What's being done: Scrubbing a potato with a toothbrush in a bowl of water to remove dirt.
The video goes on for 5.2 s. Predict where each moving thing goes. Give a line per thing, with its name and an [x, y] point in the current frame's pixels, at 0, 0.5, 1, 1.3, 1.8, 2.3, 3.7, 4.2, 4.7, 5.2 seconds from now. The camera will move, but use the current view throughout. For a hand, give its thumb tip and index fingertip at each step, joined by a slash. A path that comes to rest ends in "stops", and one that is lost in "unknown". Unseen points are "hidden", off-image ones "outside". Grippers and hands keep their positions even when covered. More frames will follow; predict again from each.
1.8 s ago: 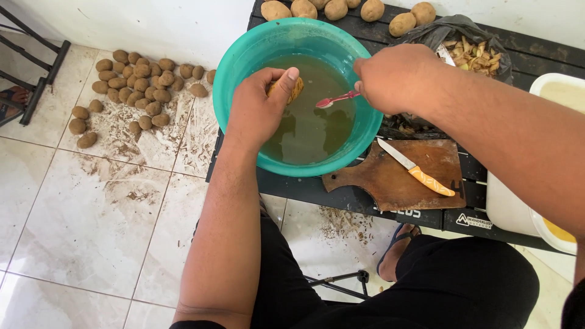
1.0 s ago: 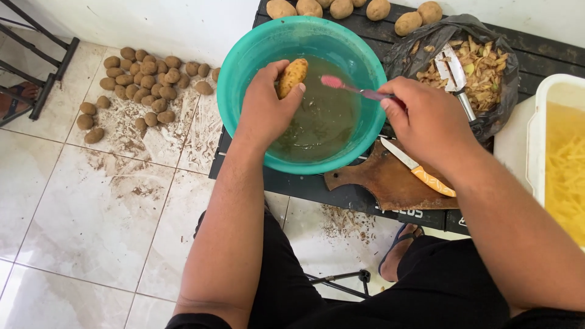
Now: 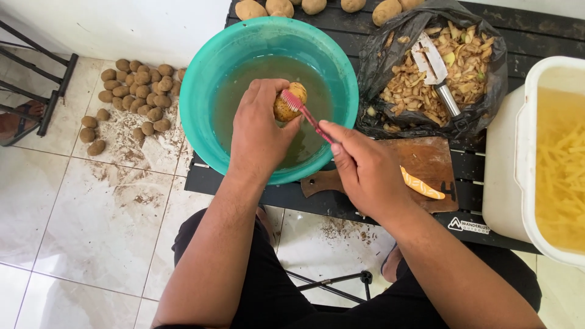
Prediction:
yellow-brown potato: [289, 101] [290, 103] [292, 101] [295, 103] [293, 106] [291, 105] [288, 112] [296, 118] stops
pink toothbrush: [311, 120] [316, 117] [329, 109] [316, 126] [315, 126] [320, 119] [338, 133] [333, 136] [335, 130] [341, 124]
left hand: [301, 121]/[285, 84] [295, 122]/[293, 87] [301, 123]/[289, 88] [303, 125]/[289, 90] [300, 127]/[294, 91] [296, 121]/[288, 80] [308, 120]/[300, 91] [320, 128]/[311, 103] stops
right hand: [336, 144]/[319, 121] [342, 142]/[327, 122] [352, 135]/[336, 114] [338, 147]/[321, 125] [335, 148]/[321, 126] [342, 142]/[326, 120] [352, 134]/[344, 157] [344, 138]/[352, 150] [346, 132]/[352, 150] [352, 125]/[355, 146]

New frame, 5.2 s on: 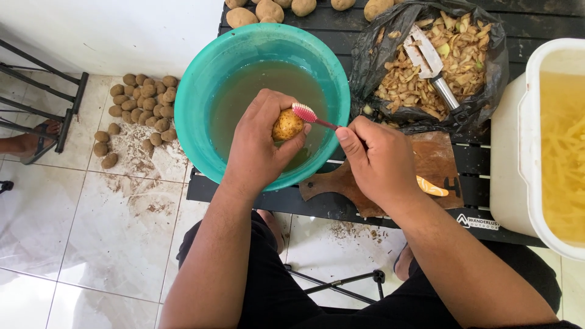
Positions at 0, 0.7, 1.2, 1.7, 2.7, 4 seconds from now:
yellow-brown potato: [287, 124] [279, 116] [264, 105] [286, 115] [286, 116] [266, 107]
pink toothbrush: [331, 126] [321, 126] [326, 118] [316, 120] [319, 123] [365, 111]
left hand: [311, 131]/[301, 108] [299, 123]/[286, 101] [288, 116]/[266, 87] [310, 128]/[286, 96] [310, 129]/[287, 97] [291, 119]/[266, 88]
right hand: [342, 127]/[348, 148] [338, 138]/[332, 118] [347, 131]/[337, 119] [336, 139]/[313, 110] [336, 140]/[314, 110] [383, 130]/[371, 113]

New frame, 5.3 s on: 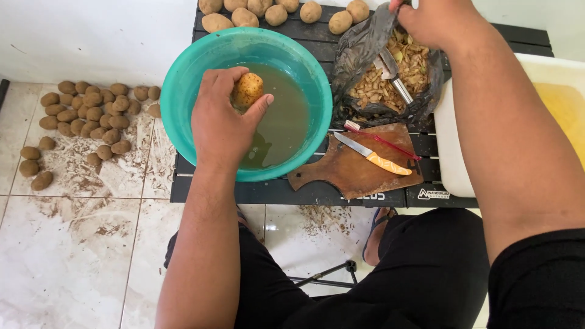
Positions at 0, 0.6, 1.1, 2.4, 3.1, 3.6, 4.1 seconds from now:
right hand: [403, 9]/[397, 12] [382, 124]/[377, 117] [378, 122]/[381, 129] [461, 24]/[466, 29] [430, 48]/[431, 41] [418, 59]/[421, 54] unknown

